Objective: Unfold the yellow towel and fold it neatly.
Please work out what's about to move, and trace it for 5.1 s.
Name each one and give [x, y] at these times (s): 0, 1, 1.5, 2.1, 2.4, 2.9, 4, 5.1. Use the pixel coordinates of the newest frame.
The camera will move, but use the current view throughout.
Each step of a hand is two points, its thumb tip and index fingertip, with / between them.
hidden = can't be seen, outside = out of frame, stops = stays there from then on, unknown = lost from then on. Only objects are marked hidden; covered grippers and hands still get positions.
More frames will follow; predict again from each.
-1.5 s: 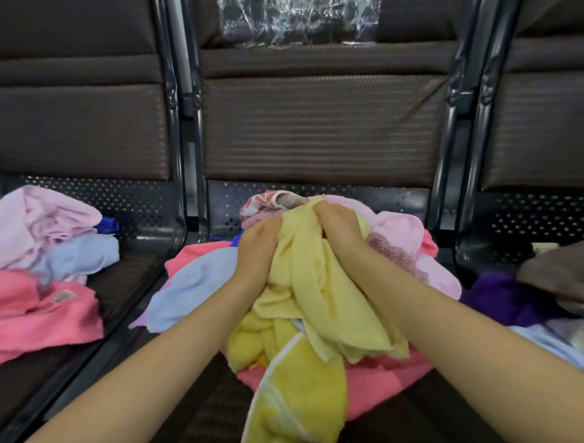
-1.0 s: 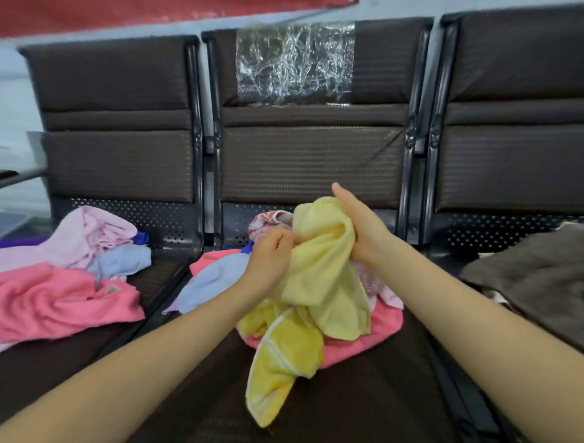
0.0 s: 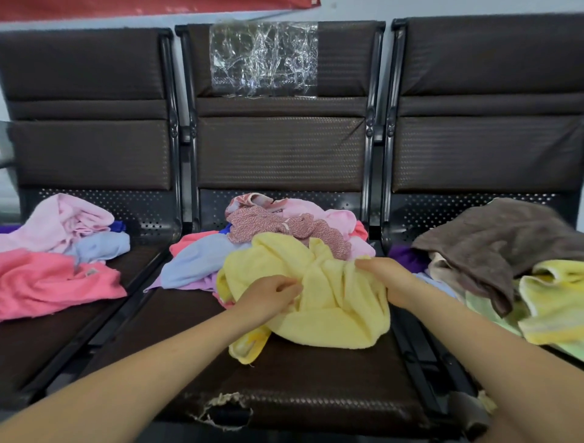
pale yellow towel: [312, 292] [299, 289] [243, 230] [280, 263] [285, 278] [291, 288] [286, 278] [289, 274]
left hand: [300, 282]/[300, 286] [238, 271]/[246, 272] [108, 118]/[140, 131] [166, 150]/[175, 162] [206, 182]/[213, 187] [221, 241]/[226, 240] [233, 252]/[237, 259] [182, 233]/[191, 236]
right hand: [354, 263]/[354, 267] [371, 247]/[359, 248] [338, 133]/[313, 136] [378, 148]/[366, 147] [373, 194]/[365, 188] [351, 241]/[350, 240] [319, 258]/[321, 263] [344, 234]/[341, 240]

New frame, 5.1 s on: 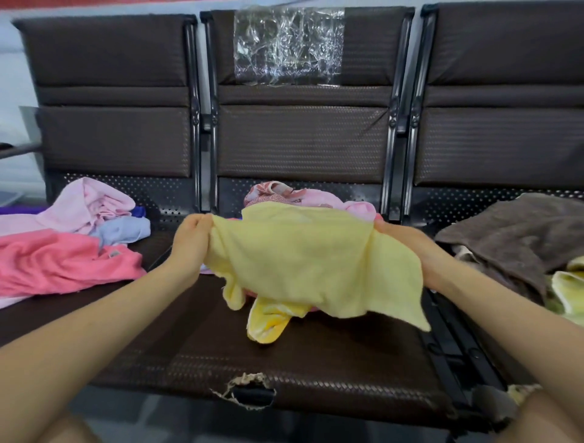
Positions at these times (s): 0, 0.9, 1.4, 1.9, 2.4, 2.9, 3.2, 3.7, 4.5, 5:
pale yellow towel: [312, 260] [309, 261] [309, 257] [315, 261] [311, 257] [311, 261] [305, 266] [303, 268] [303, 319] [296, 296]
left hand: [206, 216]/[214, 220] [294, 324]/[300, 298] [292, 246]/[297, 262] [286, 292]/[307, 273] [282, 256]/[295, 257] [272, 233]/[267, 242] [252, 230]/[260, 237] [254, 235]/[258, 249] [216, 289]/[208, 312] [226, 260]/[222, 267]
right hand: [370, 222]/[365, 228] [326, 321]/[328, 318] [327, 272]/[328, 259] [341, 302]/[342, 288] [344, 262]/[369, 274] [387, 245]/[393, 260] [373, 248]/[369, 251] [357, 256]/[356, 254] [386, 285]/[379, 290] [369, 275]/[366, 277]

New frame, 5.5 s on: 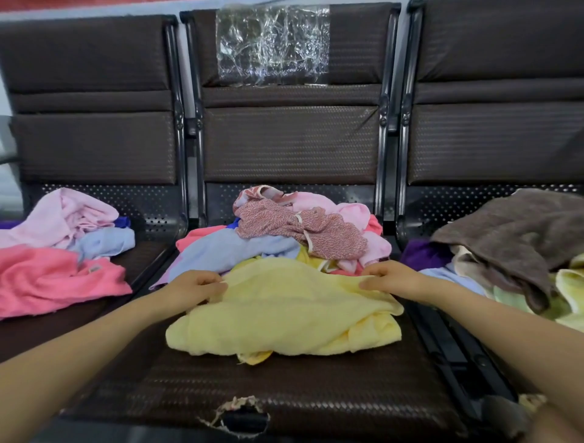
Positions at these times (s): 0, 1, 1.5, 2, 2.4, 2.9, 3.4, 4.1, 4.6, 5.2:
pale yellow towel: [287, 309] [287, 231] [304, 244] [292, 313] [293, 326] [296, 313] [300, 325] [290, 324] [288, 335] [289, 344]
left hand: [227, 282]/[222, 297] [129, 94]/[146, 88] [87, 10]/outside [188, 208]/[197, 203] [227, 235]/[221, 220] [318, 327]/[318, 329] [299, 362]/[301, 355] [188, 369]/[189, 354] [168, 374]/[172, 345] [204, 402]/[212, 391]
right hand: [357, 283]/[366, 287] [431, 93]/[429, 101] [489, 29]/[456, 39] [370, 222]/[368, 218] [350, 235]/[353, 228] [380, 327]/[405, 331] [414, 402]/[419, 382] [426, 356]/[429, 369] [425, 371]/[447, 384] outside/[345, 423]

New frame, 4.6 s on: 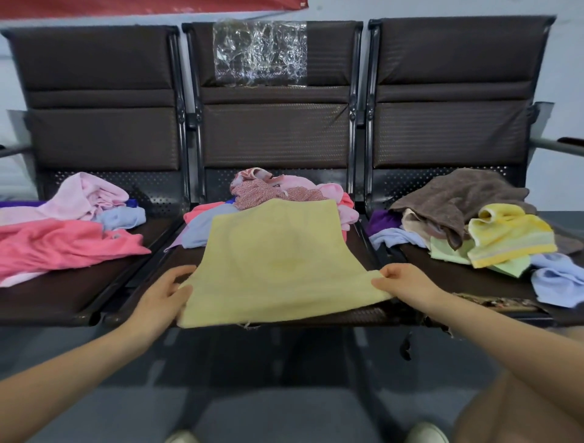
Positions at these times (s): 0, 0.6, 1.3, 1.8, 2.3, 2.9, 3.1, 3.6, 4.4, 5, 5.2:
pale yellow towel: [278, 263] [279, 270] [277, 253] [279, 240] [280, 247] [277, 268] [277, 273] [278, 257] [279, 257] [276, 254] [288, 245]
left hand: [196, 288]/[197, 270] [222, 307]/[226, 299] [278, 275]/[276, 281] [294, 243]/[283, 257] [249, 255]/[238, 256] [207, 268]/[209, 279] [211, 263]/[215, 274] [212, 215]/[213, 224] [234, 234]/[223, 248] [224, 233]/[224, 244] [223, 224]/[225, 224]
right hand: [372, 282]/[384, 286] [324, 332]/[318, 313] [303, 276]/[316, 280] [312, 246]/[313, 256] [334, 247]/[344, 251] [344, 264]/[339, 274] [341, 250]/[340, 261] [334, 219]/[347, 226] [311, 238]/[322, 237] [331, 224]/[332, 231] [356, 206]/[350, 212]

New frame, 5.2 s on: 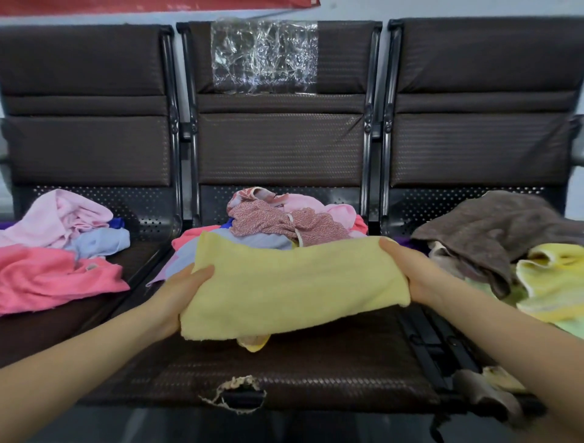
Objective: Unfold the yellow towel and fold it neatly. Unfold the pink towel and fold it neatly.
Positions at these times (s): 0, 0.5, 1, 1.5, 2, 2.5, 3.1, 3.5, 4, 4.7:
pale yellow towel: [296, 288] [296, 316] [290, 322] [279, 319] [282, 321] [281, 321] [232, 245] [186, 282] [77, 319] [93, 333]
coral pink towel: [55, 278] [55, 278] [55, 278] [55, 278] [55, 278] [55, 278] [55, 278] [55, 278] [55, 278] [15, 276]
left hand: [215, 263]/[219, 262] [215, 282]/[217, 291] [279, 280]/[270, 290] [241, 279]/[242, 276] [233, 305]/[237, 307] [248, 298]/[241, 295] [157, 235]/[197, 241] [124, 277]/[131, 267] outside outside
right hand: [380, 242]/[371, 247] [337, 249]/[335, 253] [318, 269]/[316, 277] [299, 282]/[306, 275] [291, 282]/[290, 281] [272, 292]/[267, 294] [207, 214]/[200, 222] [180, 255]/[184, 250] [60, 308]/[73, 297] [25, 248]/[37, 256]

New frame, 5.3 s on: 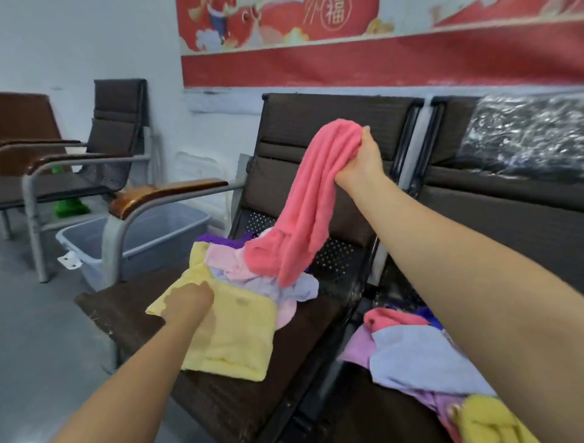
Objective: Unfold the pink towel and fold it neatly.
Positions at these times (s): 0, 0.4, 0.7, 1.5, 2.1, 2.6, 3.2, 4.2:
pale yellow towel: [228, 329] [210, 308] stops
coral pink towel: [308, 203] [438, 173] [544, 418] outside outside outside outside outside
left hand: [197, 280]/[188, 292] [371, 219]/[389, 234] [511, 364]/[539, 390] [502, 393]/[503, 414] outside [542, 411]/[539, 417] [505, 422]/[501, 432] [552, 342]/[555, 359]
right hand: [365, 126]/[331, 135] outside/[529, 25] outside outside outside outside outside outside

